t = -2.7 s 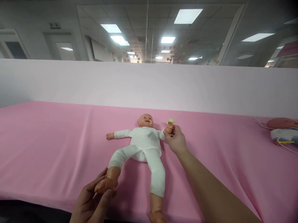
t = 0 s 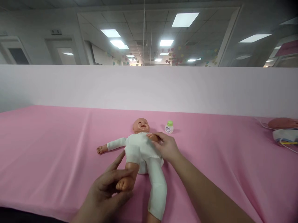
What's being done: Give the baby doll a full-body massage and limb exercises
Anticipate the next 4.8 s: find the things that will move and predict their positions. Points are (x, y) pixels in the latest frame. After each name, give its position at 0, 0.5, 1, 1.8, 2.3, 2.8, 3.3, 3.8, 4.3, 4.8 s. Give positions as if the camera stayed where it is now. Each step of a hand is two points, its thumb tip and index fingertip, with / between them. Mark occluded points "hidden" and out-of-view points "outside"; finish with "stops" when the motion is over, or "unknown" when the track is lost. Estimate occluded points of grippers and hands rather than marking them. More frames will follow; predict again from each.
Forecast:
right hand: (154, 141)/(151, 135) (176, 135)/(180, 134) (171, 130)/(176, 126) (156, 138)/(155, 133) (174, 135)/(178, 134) (167, 132)/(172, 126) (148, 149)/(141, 149) (160, 134)/(161, 128) (172, 134)/(176, 135) (159, 135)/(159, 131)

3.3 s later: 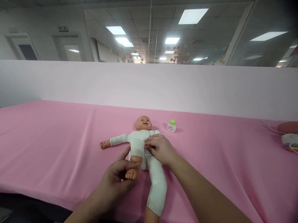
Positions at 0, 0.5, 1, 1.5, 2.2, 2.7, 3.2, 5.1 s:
left hand: (138, 176)/(139, 166) (122, 207)/(124, 192) unknown
right hand: (150, 147)/(143, 146) (162, 132)/(164, 126) (174, 133)/(178, 134) (161, 133)/(161, 129) (151, 144)/(147, 138) (176, 130)/(179, 130) unknown

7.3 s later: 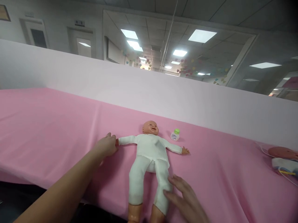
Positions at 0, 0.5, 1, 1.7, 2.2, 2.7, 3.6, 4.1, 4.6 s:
left hand: (116, 149)/(115, 144) (129, 133)/(125, 133) (149, 138)/(150, 135) (148, 143)/(151, 138) (125, 131)/(127, 130) (135, 127)/(135, 127) (142, 135)/(142, 133) (126, 130)/(124, 130) (143, 134)/(143, 132)

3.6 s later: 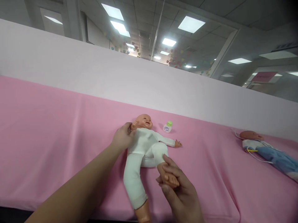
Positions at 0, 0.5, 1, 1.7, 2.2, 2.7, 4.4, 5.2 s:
left hand: (135, 131)/(134, 128) (116, 126)/(114, 126) (136, 129)/(136, 127) (140, 135)/(140, 129) (118, 127)/(118, 127) (131, 124)/(131, 121) (129, 124)/(127, 123) (141, 136)/(141, 129)

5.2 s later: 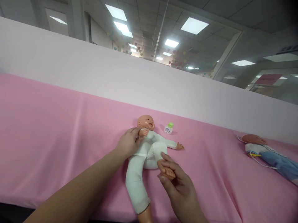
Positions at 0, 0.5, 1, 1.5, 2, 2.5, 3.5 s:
left hand: (142, 137)/(142, 130) (121, 123)/(122, 127) (133, 128)/(133, 129) (142, 141)/(144, 133) (124, 123)/(125, 127) (120, 123)/(120, 126) (135, 132)/(135, 129)

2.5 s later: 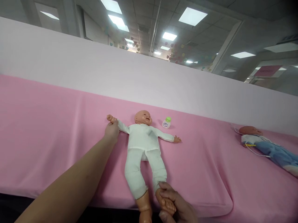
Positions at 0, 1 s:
left hand: (118, 119)/(119, 122) (133, 126)/(133, 125)

